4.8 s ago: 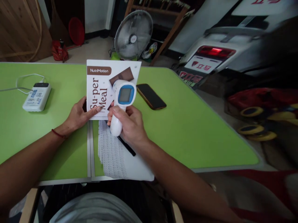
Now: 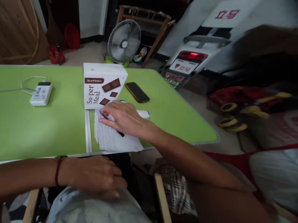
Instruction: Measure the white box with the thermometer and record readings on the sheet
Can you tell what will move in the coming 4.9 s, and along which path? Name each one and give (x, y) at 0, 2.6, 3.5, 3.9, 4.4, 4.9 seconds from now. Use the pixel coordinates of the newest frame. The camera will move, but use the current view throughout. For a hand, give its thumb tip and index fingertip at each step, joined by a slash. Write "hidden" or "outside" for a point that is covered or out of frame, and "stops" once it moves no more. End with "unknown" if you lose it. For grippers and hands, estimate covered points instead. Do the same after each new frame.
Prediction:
black pen: (113, 124) (130, 115) stops
right hand: (97, 123)/(101, 119) (113, 115)/(112, 113) stops

